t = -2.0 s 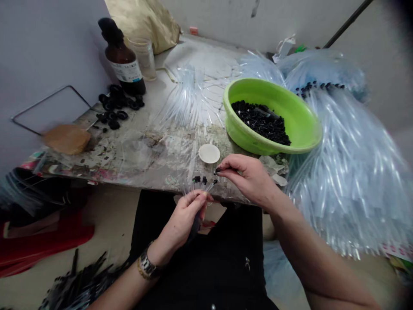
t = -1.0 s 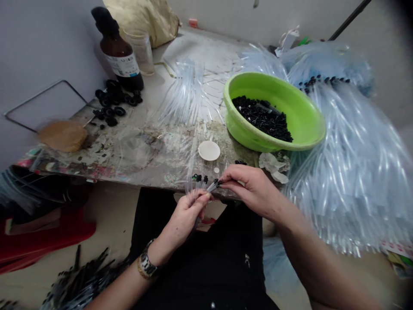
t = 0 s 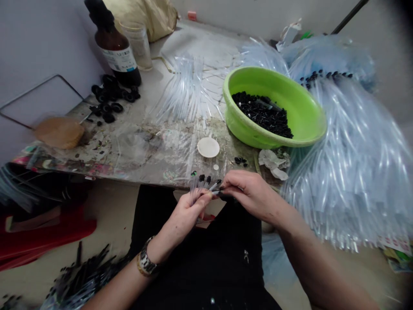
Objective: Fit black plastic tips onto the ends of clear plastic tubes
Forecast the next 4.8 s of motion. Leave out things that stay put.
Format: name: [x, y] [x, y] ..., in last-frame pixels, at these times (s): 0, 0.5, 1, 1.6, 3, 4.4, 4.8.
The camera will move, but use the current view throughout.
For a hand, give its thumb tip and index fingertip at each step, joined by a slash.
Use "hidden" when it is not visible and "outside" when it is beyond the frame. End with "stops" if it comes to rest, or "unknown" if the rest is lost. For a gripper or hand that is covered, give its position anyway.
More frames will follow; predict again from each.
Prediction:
left hand: [211, 195]/[209, 207] [214, 196]/[212, 204] [214, 197]/[212, 205] [214, 198]/[214, 206] [214, 208]/[222, 208] [214, 195]/[214, 204] [211, 193]/[213, 201]
right hand: [225, 189]/[229, 196] [225, 195]/[228, 201] [222, 196]/[226, 203] [225, 199]/[228, 202] [229, 192]/[232, 196] [251, 170]/[246, 168] [249, 166]/[245, 166]

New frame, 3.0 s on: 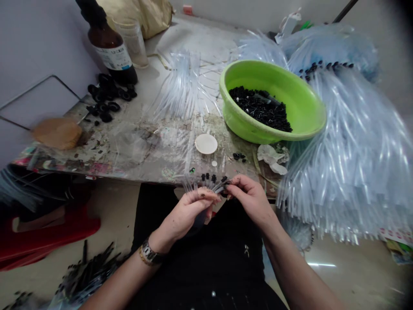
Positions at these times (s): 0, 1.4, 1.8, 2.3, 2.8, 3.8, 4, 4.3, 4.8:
bundle of clear plastic tubes: [205, 188] [204, 184] [202, 183] [199, 182] [196, 182] [195, 181] [195, 181] [197, 182] [199, 183]
black plastic tip: hidden hidden [243, 156] [226, 150] [208, 143] [212, 146] [213, 159] [219, 170] [220, 173]
left hand: [212, 203]/[220, 204] [212, 191]/[213, 200] [209, 189]/[211, 197] [206, 188]/[209, 194] [202, 188]/[205, 195] [202, 185]/[205, 192] [201, 185]/[205, 191] [204, 187]/[208, 193] [206, 188]/[209, 194]
right hand: [227, 187]/[230, 192] [248, 166]/[244, 164] [247, 161]/[244, 162] [228, 154]/[226, 155] [209, 141]/[208, 145] [214, 147]/[213, 151] [217, 160]/[219, 163] [221, 173]/[222, 174] [222, 176]/[224, 179]

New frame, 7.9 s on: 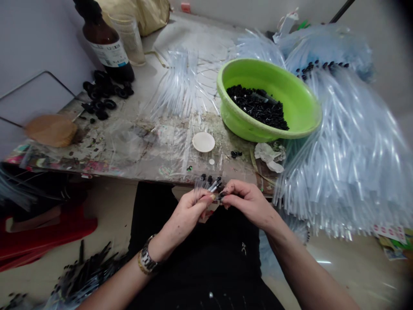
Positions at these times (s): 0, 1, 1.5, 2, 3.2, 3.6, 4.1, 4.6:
bundle of clear plastic tubes: [205, 189] [207, 189] [208, 187] [211, 188] [205, 180] [202, 178] [198, 176] [194, 177]
black plastic tip: hidden hidden hidden hidden hidden [238, 152] [238, 146] [210, 139]
left hand: [213, 197]/[211, 207] [217, 197]/[213, 209] [218, 196]/[222, 200] [216, 201]/[225, 205] [212, 187]/[213, 195] [208, 185]/[210, 193] [204, 182]/[207, 189] [199, 181]/[202, 190]
right hand: [222, 199]/[227, 202] [223, 199]/[228, 205] [228, 193]/[230, 198] [232, 184]/[231, 185] [235, 170]/[231, 166] [240, 155]/[238, 153] [241, 149]/[239, 150] [213, 142]/[210, 144]

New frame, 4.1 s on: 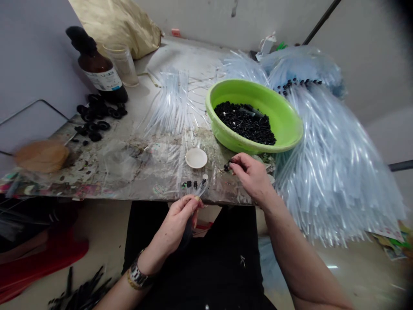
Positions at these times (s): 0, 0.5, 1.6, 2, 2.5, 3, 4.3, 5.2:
bundle of clear plastic tubes: [192, 195] [188, 195] [185, 195] [185, 196] [185, 196] [189, 196] [198, 199] [204, 203]
black plastic tip: [230, 162] [203, 156] [197, 158] [195, 156] [196, 155] [209, 176] [211, 189] [213, 201]
left hand: [199, 200]/[202, 207] [194, 200]/[197, 208] [191, 200]/[194, 209] [191, 201]/[195, 209] [191, 201]/[196, 208] [194, 202]/[199, 210] [203, 208]/[208, 213] [212, 215]/[212, 221]
right hand: [233, 165]/[231, 166] [206, 159]/[203, 161] [200, 157]/[197, 160] [198, 156]/[198, 159] [198, 155]/[197, 159] [211, 178]/[212, 181] [215, 191]/[216, 196] [215, 201]/[220, 207]

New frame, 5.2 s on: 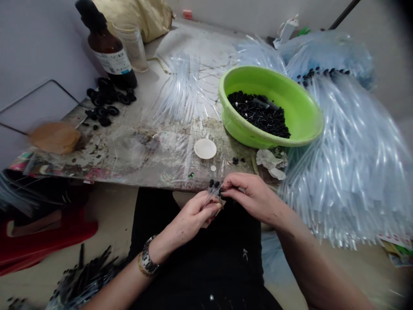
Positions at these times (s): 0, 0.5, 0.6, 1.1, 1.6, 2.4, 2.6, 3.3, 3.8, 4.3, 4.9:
black plastic tip: [221, 191] [223, 195] [224, 196] [224, 199] [225, 200] [222, 203] [222, 203] [224, 201] [225, 201] hidden hidden
left hand: [219, 205]/[219, 212] [218, 206]/[215, 213] [218, 206]/[215, 216] [216, 209]/[215, 221] [223, 216]/[219, 221] [218, 208]/[221, 218] [218, 208]/[215, 221] [222, 208]/[220, 221] [221, 207]/[220, 218] [224, 206]/[221, 216] [219, 201]/[218, 204]
right hand: [224, 192]/[228, 198] [226, 193]/[228, 200] [227, 194]/[229, 201] [227, 197]/[229, 204] [227, 200]/[231, 205] [227, 203]/[230, 210] [224, 203]/[229, 207] [221, 199]/[228, 204] [223, 201]/[230, 205] [226, 197]/[226, 201] [222, 195]/[221, 197]

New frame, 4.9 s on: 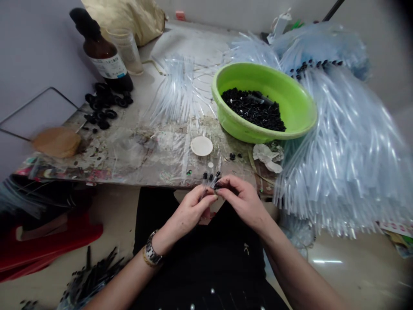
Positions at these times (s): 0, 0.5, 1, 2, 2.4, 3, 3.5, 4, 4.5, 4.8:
bundle of clear plastic tubes: [208, 187] [209, 189] [210, 189] [205, 190] [204, 190] [192, 188] [187, 184] [181, 180] [177, 181] [176, 182]
black plastic tip: [239, 155] [239, 155] [239, 155] [239, 155] [239, 155] [239, 155] [241, 154] [225, 144] [203, 144] [201, 145]
left hand: [216, 195]/[215, 199] [212, 201]/[216, 202] [211, 202]/[219, 204] [210, 197]/[190, 167] [213, 197]/[208, 179] [205, 189]/[205, 189] [202, 183]/[198, 189] [195, 177]/[192, 183] [191, 178]/[189, 184] [190, 178]/[188, 186]
right hand: [219, 189]/[217, 192] [223, 188]/[225, 190] [229, 187]/[227, 186] [223, 186]/[225, 190] [221, 188]/[221, 190] [231, 174]/[229, 171] [243, 156]/[239, 155] [226, 150]/[225, 149] [205, 143]/[204, 147] [202, 145]/[202, 148]

